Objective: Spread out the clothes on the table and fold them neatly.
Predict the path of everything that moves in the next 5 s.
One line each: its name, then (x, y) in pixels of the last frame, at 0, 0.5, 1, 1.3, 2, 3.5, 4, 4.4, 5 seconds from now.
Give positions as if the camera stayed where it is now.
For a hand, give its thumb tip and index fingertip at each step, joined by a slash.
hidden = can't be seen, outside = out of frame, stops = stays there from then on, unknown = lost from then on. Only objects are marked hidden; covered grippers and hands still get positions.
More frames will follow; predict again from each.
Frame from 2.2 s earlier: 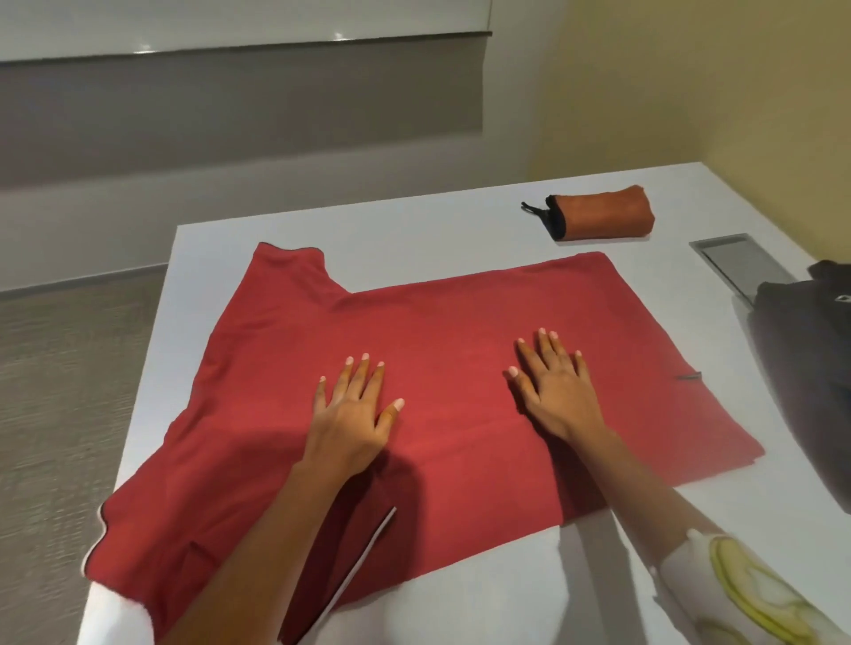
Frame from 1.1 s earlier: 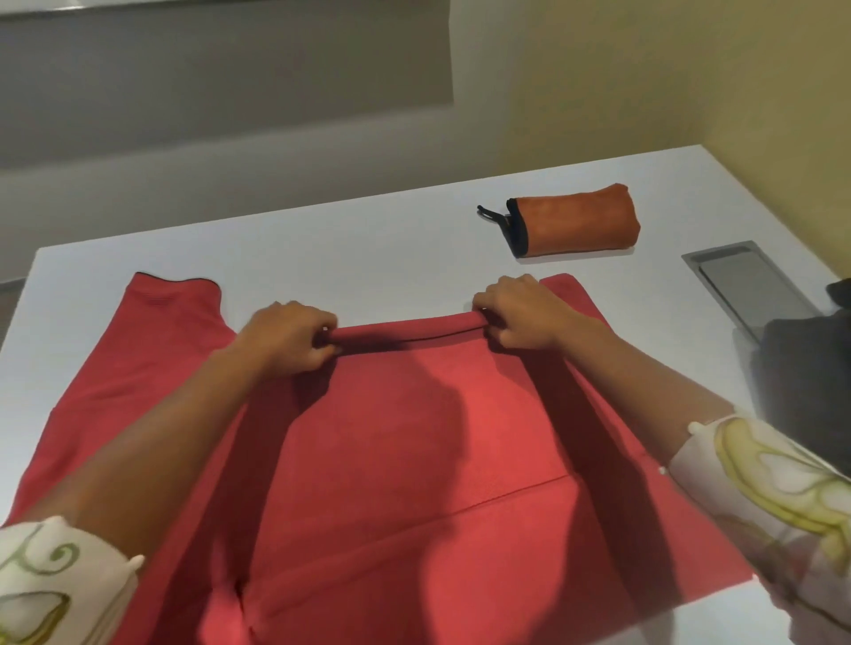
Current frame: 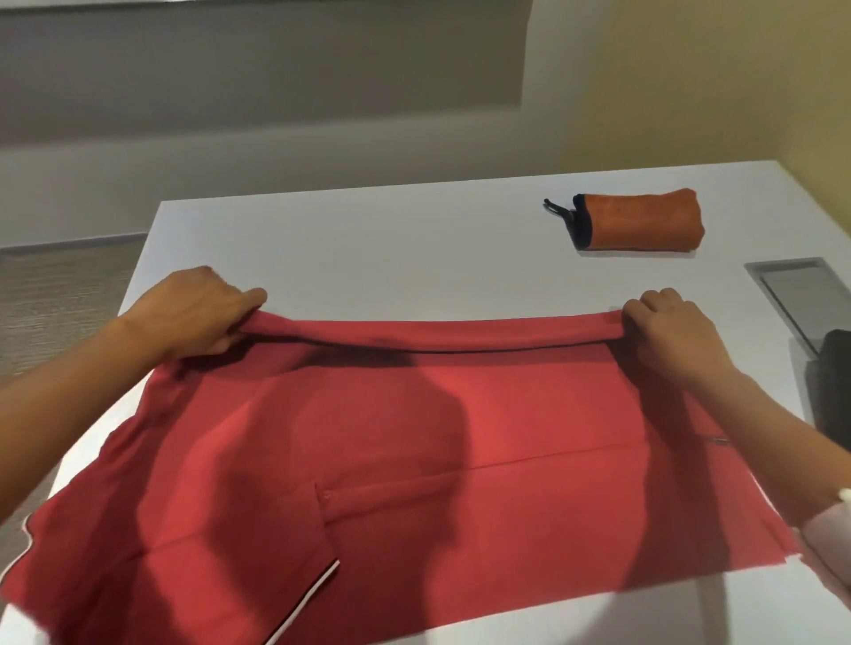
red polo shirt: (399, 465) (409, 477) (407, 489) (408, 496) (420, 494) (401, 500) (384, 502) (390, 496) (395, 490)
left hand: (240, 335)/(237, 316) (229, 491)/(231, 461) (223, 554)/(218, 520) (160, 424)/(142, 456) (152, 408)/(138, 399) (136, 412)/(174, 398) (103, 422)/(168, 443) (114, 412)/(149, 400) (127, 479)/(160, 432)
right hand: (660, 345)/(647, 327) (700, 422)/(688, 391) (712, 444)/(703, 419) (607, 406)/(601, 388) (398, 391)/(390, 376) (221, 599)/(177, 539) (201, 436)/(216, 440) (263, 390)/(275, 382) (282, 412)/(304, 378)

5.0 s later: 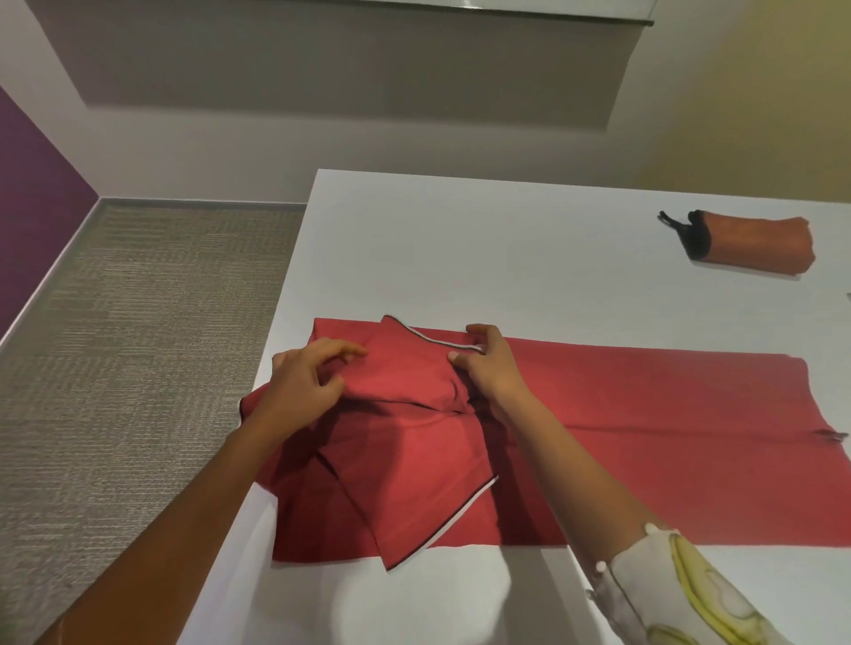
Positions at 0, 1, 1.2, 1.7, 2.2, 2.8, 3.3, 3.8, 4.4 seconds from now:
red polo shirt: (525, 439) (532, 437) (523, 432) (523, 432) (523, 432) (523, 432) (554, 414) (489, 422) (449, 444)
left hand: (341, 381)/(367, 348) (348, 376)/(339, 362) (399, 378)/(392, 348) (425, 379)/(413, 343) (663, 414)/(665, 376) (784, 407)/(834, 395) (803, 387)/(804, 391) (681, 349)/(710, 359) (515, 385)/(535, 357)
right hand: (451, 353)/(465, 328) (455, 368)/(471, 341) (432, 381)/(442, 350) (525, 394)/(540, 357) (704, 392)/(723, 365) (842, 456)/outside (849, 466)/outside (724, 432)/(742, 440) (550, 448)/(564, 439)

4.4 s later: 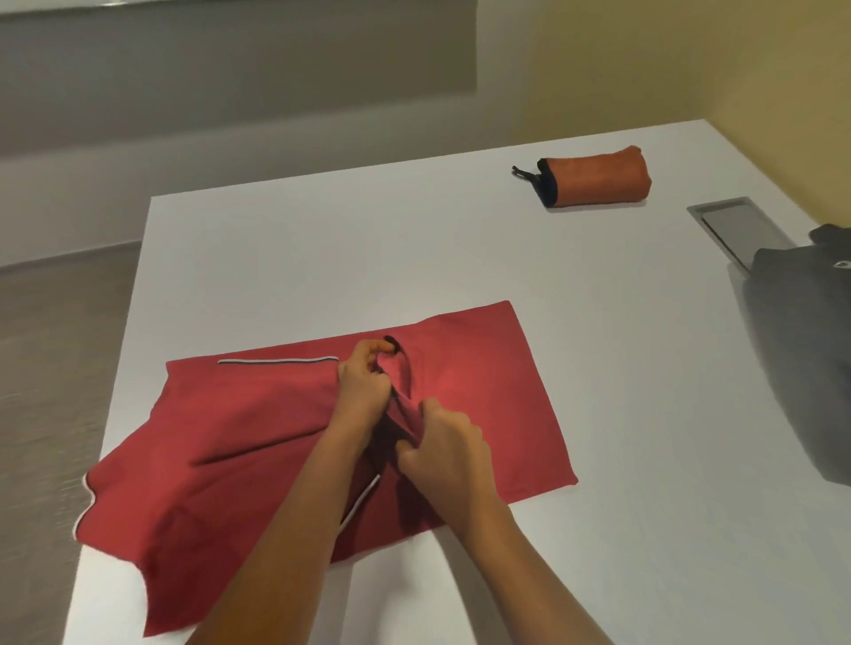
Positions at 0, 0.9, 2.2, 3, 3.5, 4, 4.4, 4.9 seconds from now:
red polo shirt: (339, 452) (337, 448) (340, 449) (326, 442) (311, 453) (252, 462) (246, 472) (236, 474)
left hand: (377, 380)/(393, 346) (392, 351)/(373, 305) (421, 363)/(398, 320) (552, 322)/(487, 299) (475, 296)/(453, 240) (190, 354)/(191, 301) (149, 407)/(140, 359) (238, 425)/(223, 398)
right hand: (408, 436)/(424, 422) (405, 434)/(417, 425) (414, 423)/(431, 381) (518, 419)/(549, 404) (480, 415)/(471, 409) (177, 480)/(202, 478) (141, 536)/(163, 507) (261, 420)/(265, 392)

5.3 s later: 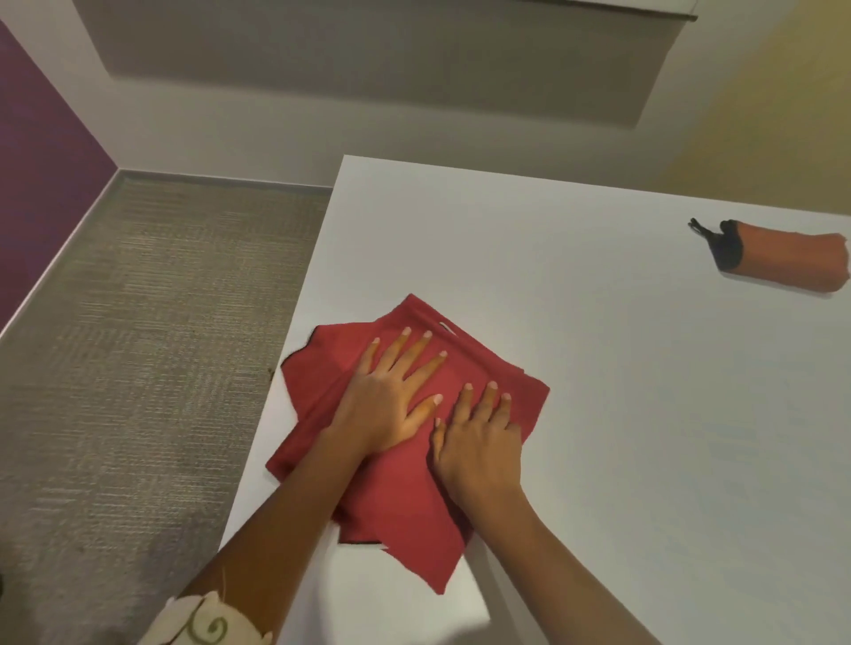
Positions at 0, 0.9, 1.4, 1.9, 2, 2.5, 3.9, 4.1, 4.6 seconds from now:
red polo shirt: (406, 432) (459, 452) (494, 315) (504, 325) (500, 340) (499, 344) (502, 342) (502, 344) (491, 343)
left hand: (434, 398)/(440, 356) (423, 380)/(389, 364) (460, 268)/(455, 251) (444, 351)/(467, 345) (438, 381)/(458, 368) (503, 406)/(473, 374) (477, 381)/(485, 358) (478, 387)/(487, 366) (491, 330)/(488, 325)
right hand: (444, 418)/(474, 398) (516, 379)/(525, 368) (572, 284)/(582, 283) (585, 379)/(587, 363) (572, 409)/(576, 392) (545, 360)/(545, 350) (510, 316)/(510, 318) (515, 333)/(514, 332) (520, 320)/(522, 318)

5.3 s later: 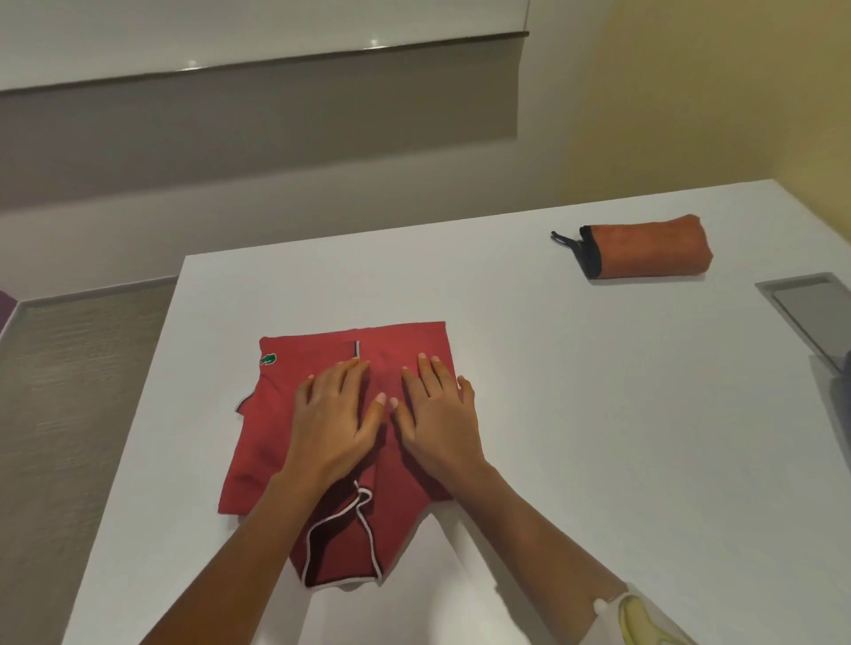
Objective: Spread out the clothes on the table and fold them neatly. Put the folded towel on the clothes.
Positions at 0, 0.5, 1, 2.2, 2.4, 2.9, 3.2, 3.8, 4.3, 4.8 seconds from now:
red polo shirt: (348, 439) (348, 439) (348, 439) (348, 439) (348, 439) (348, 439) (348, 439) (298, 473) (174, 583) (157, 617)
folded orange towel with black trim: (645, 249) (645, 249) (621, 248) (382, 336) (332, 374) (320, 423) (325, 422) (305, 435) (190, 528) (161, 569)
left hand: (364, 402)/(353, 372) (526, 283)/(496, 294) (591, 240)/(567, 257) (316, 357)/(316, 348) (268, 398)/(267, 386) (260, 443)/(257, 429) (261, 436)/(204, 423) (237, 460)/(225, 442) (106, 573)/(109, 556) (80, 584)/(33, 587)
right hand: (391, 404)/(399, 376) (600, 293)/(608, 284) (673, 239)/(691, 242) (430, 348)/(427, 338) (382, 382)/(384, 370) (369, 422)/(401, 412) (379, 422)/(434, 406) (346, 442)/(373, 424) (254, 525)/(284, 493) (234, 549)/(311, 499)

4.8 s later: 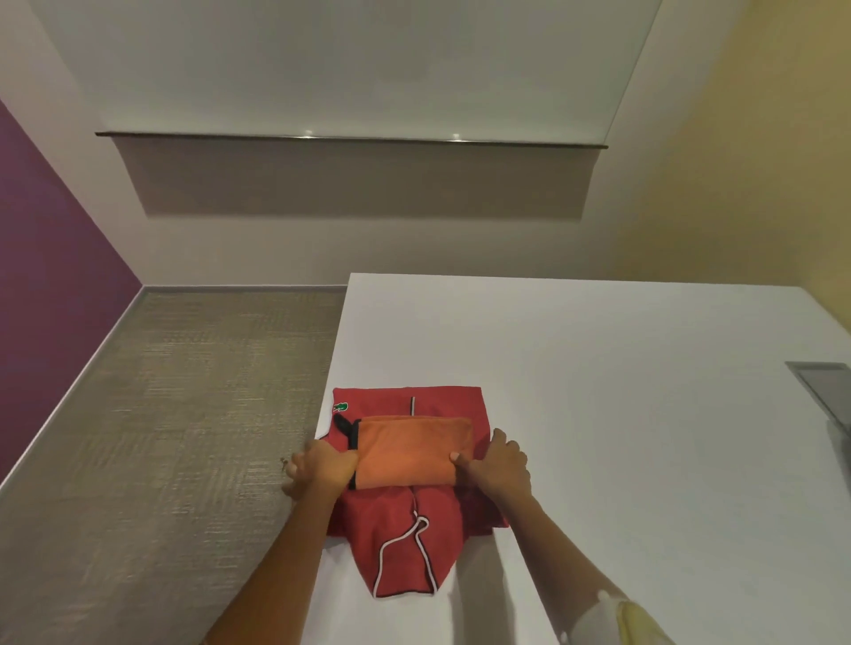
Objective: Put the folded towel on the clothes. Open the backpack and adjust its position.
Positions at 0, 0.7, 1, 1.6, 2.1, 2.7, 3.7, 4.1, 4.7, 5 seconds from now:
black backpack: (844, 459) (844, 459) (844, 459) (844, 459) (844, 459) (844, 459) outside outside outside outside
left hand: (359, 451)/(319, 449) (472, 420)/(429, 376) (542, 419)/(492, 367) outside/(782, 417) outside outside outside outside outside outside
right hand: (455, 451)/(492, 437) (495, 434)/(522, 403) (566, 452)/(595, 418) outside outside outside outside outside outside outside

